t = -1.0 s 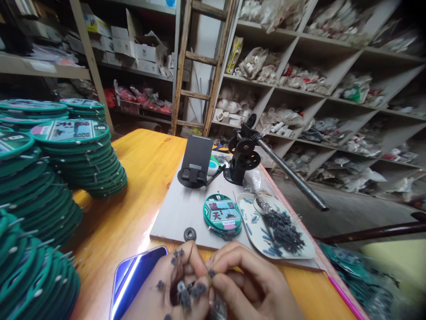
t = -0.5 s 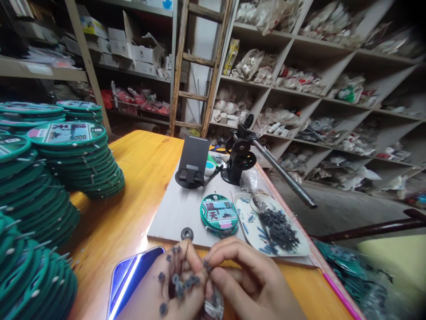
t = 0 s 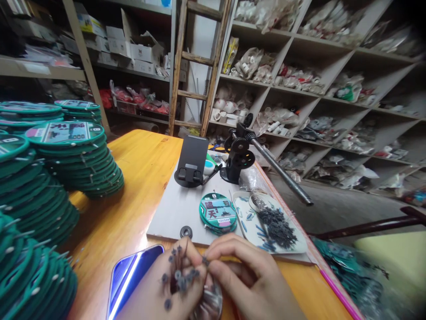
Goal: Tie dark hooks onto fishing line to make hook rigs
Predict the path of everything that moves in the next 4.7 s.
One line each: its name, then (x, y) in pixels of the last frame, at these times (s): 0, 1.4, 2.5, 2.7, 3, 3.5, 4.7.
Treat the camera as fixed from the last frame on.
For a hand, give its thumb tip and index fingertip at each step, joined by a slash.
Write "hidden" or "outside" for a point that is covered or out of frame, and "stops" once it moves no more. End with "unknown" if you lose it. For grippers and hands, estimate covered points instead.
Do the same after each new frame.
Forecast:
bunch of fishing line rigs with dark grey pieces: (182, 277) (155, 245) (164, 257) (166, 260) (168, 267) (183, 284) (172, 267)
left hand: (224, 267)/(202, 275) (187, 228)/(182, 222) (201, 240)/(193, 238) (204, 244)/(196, 242) (206, 253)/(201, 248) (220, 270)/(215, 258) (212, 254)/(205, 239)
right hand: (210, 259)/(204, 264) (208, 279)/(199, 288) (215, 271)/(206, 278) (218, 272)/(207, 281) (220, 274)/(210, 282) (228, 259)/(222, 271) (226, 269)/(216, 274)

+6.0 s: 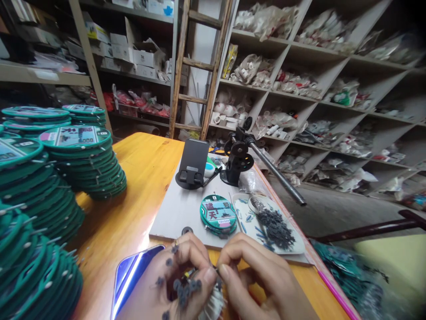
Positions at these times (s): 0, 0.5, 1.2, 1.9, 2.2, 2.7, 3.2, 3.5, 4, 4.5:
bunch of fishing line rigs with dark grey pieces: (184, 288) (190, 289) (184, 266) (182, 275) (183, 269) stops
left hand: (215, 263)/(209, 291) (229, 285)/(210, 285) (215, 256)/(206, 280) (221, 263)/(207, 282) (218, 260)/(207, 282) (213, 264)/(199, 282) (205, 266)/(207, 284) (205, 271)/(206, 286) (208, 278)/(215, 283) (199, 285)/(209, 270)
right hand: (226, 265)/(224, 282) (225, 269)/(222, 284) (216, 265)/(217, 269) (217, 263)/(218, 264) (217, 257)/(218, 258) (211, 257)/(218, 257) (209, 258)/(215, 257) (210, 262)/(215, 262) (210, 261)/(214, 259) (209, 263)/(205, 257)

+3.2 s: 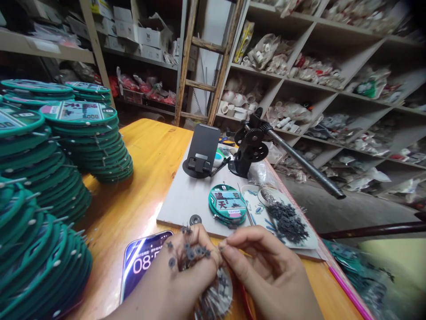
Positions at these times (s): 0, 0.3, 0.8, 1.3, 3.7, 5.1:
bunch of fishing line rigs with dark grey pieces: (191, 254) (190, 254) (190, 256) (189, 256) (192, 262) (194, 267)
left hand: (218, 254)/(220, 273) (216, 260)/(218, 275) (219, 267)/(225, 271) (209, 272)/(218, 258) (217, 292)/(219, 266) (227, 262)/(220, 276)
right hand: (222, 247)/(228, 247) (222, 251)/(228, 251) (221, 249)/(226, 248) (220, 252)/(218, 246) (223, 259)/(219, 257) (231, 258)/(232, 249)

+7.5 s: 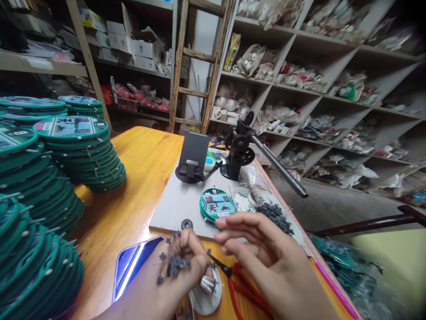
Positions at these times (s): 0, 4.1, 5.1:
bunch of fishing line rigs with dark grey pieces: (176, 264) (169, 257) (181, 267)
left hand: (213, 250)/(207, 273) (213, 250)/(211, 253) (219, 262)/(208, 260)
right hand: (228, 240)/(222, 231) (225, 254)/(218, 268) (226, 256)/(218, 266)

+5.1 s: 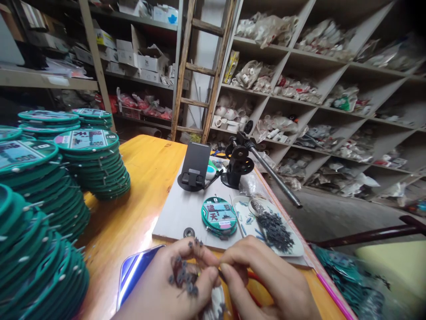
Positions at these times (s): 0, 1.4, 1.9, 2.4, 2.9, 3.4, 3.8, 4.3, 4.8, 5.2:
left hand: (222, 271)/(210, 269) (218, 263)/(203, 272) (213, 272)/(205, 273) (211, 270)/(204, 273) (215, 273)/(203, 271) (213, 276)/(203, 276) (214, 275)/(207, 273) (209, 274)/(203, 275) (214, 266)/(203, 271) (214, 273)/(207, 275)
right hand: (229, 265)/(220, 274) (212, 261)/(213, 263) unknown

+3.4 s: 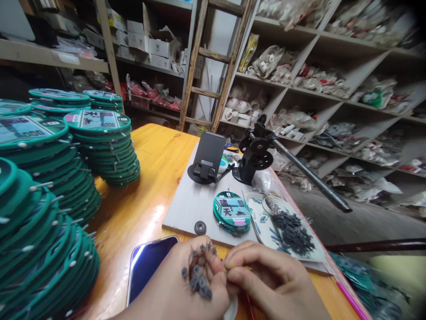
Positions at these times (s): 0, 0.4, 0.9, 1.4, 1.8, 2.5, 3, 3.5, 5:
bunch of fishing line rigs with dark grey pieces: (198, 280) (197, 275) (198, 278) (195, 273) (198, 276) (199, 281) (199, 281) (200, 285) (176, 232)
left hand: (228, 276)/(218, 274) (229, 274)/(222, 272) (224, 273)/(217, 273) (229, 265)/(217, 269) (229, 272)/(222, 273) (229, 282)/(221, 277) (237, 279)/(224, 281) (230, 289)/(221, 281) (204, 217)/(199, 213)
right hand: (223, 269)/(226, 276) (229, 259)/(231, 267) (229, 268)/(229, 271) (227, 273)/(227, 257) (229, 262)/(229, 263) (229, 273)/(222, 278) (236, 269)/(233, 276) (235, 281)/(227, 285) (228, 276)/(220, 286)

